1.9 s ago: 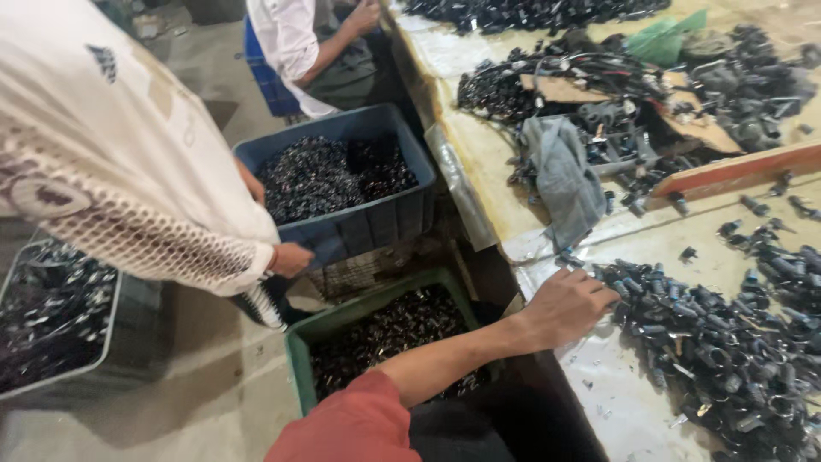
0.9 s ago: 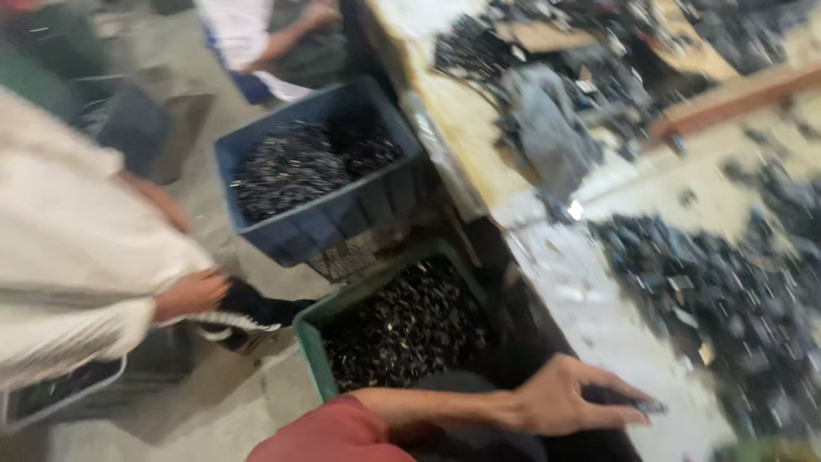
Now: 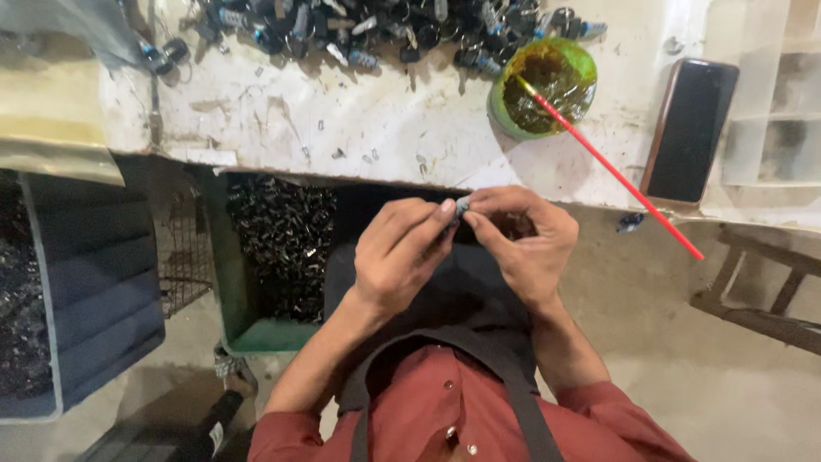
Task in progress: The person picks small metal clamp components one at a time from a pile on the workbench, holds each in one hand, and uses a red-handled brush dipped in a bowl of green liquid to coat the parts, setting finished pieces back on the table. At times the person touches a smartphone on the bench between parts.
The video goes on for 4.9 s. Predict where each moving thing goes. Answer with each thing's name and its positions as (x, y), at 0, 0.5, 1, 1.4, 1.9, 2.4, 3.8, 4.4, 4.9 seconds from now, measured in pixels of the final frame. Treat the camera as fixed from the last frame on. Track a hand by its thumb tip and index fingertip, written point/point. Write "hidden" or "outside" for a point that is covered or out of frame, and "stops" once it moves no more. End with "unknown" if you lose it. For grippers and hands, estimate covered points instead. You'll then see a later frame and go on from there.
red-handled brush: (608, 167) (608, 167) (608, 167) (608, 167) (608, 167) (608, 167) (626, 179) (596, 202) (643, 187)
grey-blue lock cylinder with black key: (462, 208) (465, 210) (466, 203) (464, 203) (466, 226) (364, 172) (448, 202) (447, 192) (436, 196)
left hand: (450, 223)/(445, 203) (453, 224)/(456, 202) (455, 216)/(457, 195) (448, 207)/(452, 198) (464, 237)/(453, 214) (369, 189)/(361, 159) (443, 218)/(436, 193) (449, 208)/(436, 181) (430, 212)/(413, 190)
right hand: (474, 219)/(483, 206) (475, 217)/(483, 207) (480, 205)/(479, 197) (480, 198)/(474, 200) (484, 222)/(492, 215) (499, 185)/(510, 165) (654, 199)/(644, 170) (668, 218)/(628, 207) (696, 211)/(652, 201)

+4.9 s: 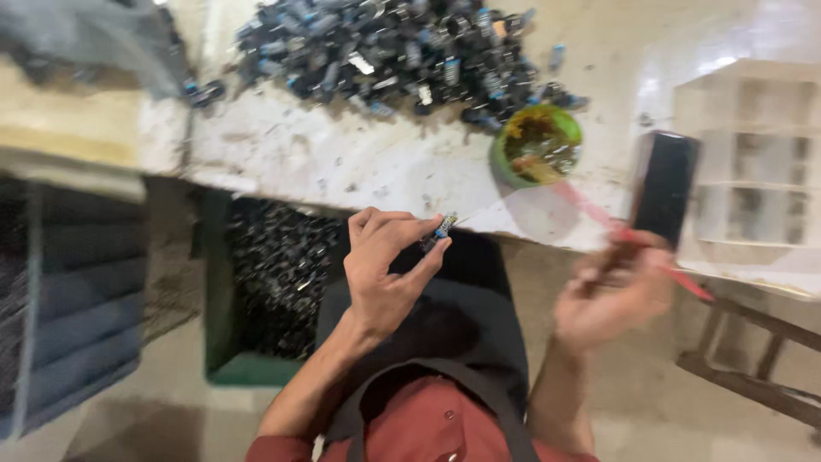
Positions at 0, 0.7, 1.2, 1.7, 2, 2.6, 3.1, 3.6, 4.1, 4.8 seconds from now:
red-handled brush: (622, 232) (625, 191) stops
grey-blue lock cylinder with black key: hidden (364, 141) (377, 181) (436, 217) (441, 226) (448, 228) (473, 242) (464, 242) (464, 254) (478, 237)
thin metal pin tool: hidden hidden hidden (504, 229) (473, 219) (480, 216) (494, 238) (485, 239) (487, 258) (500, 257)
left hand: (436, 244)/(423, 222) (382, 153)/(386, 136) (379, 189)/(374, 171) (434, 234)/(436, 201) (440, 239)/(442, 208) (443, 241)/(446, 212) (480, 255)/(479, 228) (475, 254)/(472, 236) (479, 260)/(474, 245) (485, 243)/(475, 230)
right hand: (669, 258)/(631, 247) (500, 228)/(512, 202) (475, 227)/(500, 182) (511, 234)/(511, 222) (491, 220)/(496, 210) (503, 216)/(504, 209) (499, 244)/(503, 233) (492, 254)/(494, 242) (489, 263)/(494, 249) (505, 262)/(516, 261)

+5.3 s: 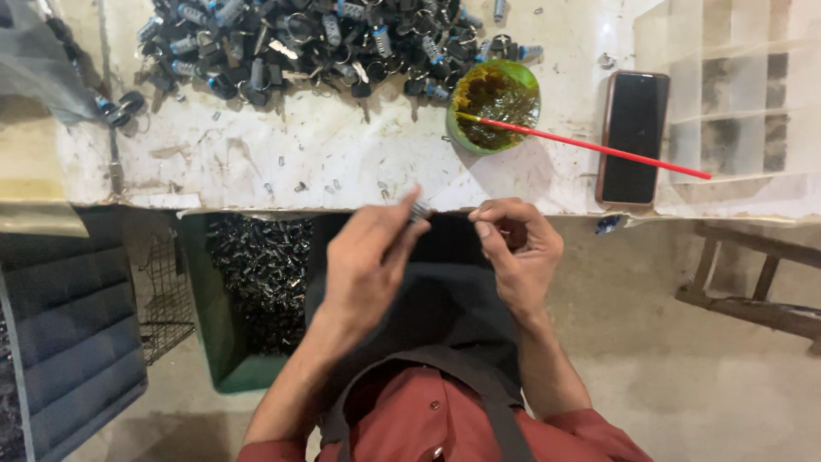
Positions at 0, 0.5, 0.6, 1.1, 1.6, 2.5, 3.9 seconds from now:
red-handled brush: (584, 145) (584, 145) (584, 145) (584, 145) (601, 183) (631, 181) (577, 141)
grey-blue lock cylinder with black key: (418, 213) (448, 229) (449, 229) (447, 230) (404, 207) (323, 228) hidden
left hand: (421, 226)/(415, 184) (441, 248)/(440, 213) (438, 251)/(439, 215) (438, 245)/(435, 210) (410, 220)/(395, 196) (335, 233)/(318, 213) (287, 69)/(285, 34)
right hand: (480, 224)/(488, 216) (464, 230)/(472, 224) (463, 232)/(471, 227) (489, 213)/(497, 205) (659, 184)/(622, 182) (653, 184)/(623, 175) (442, 214)/(437, 199)

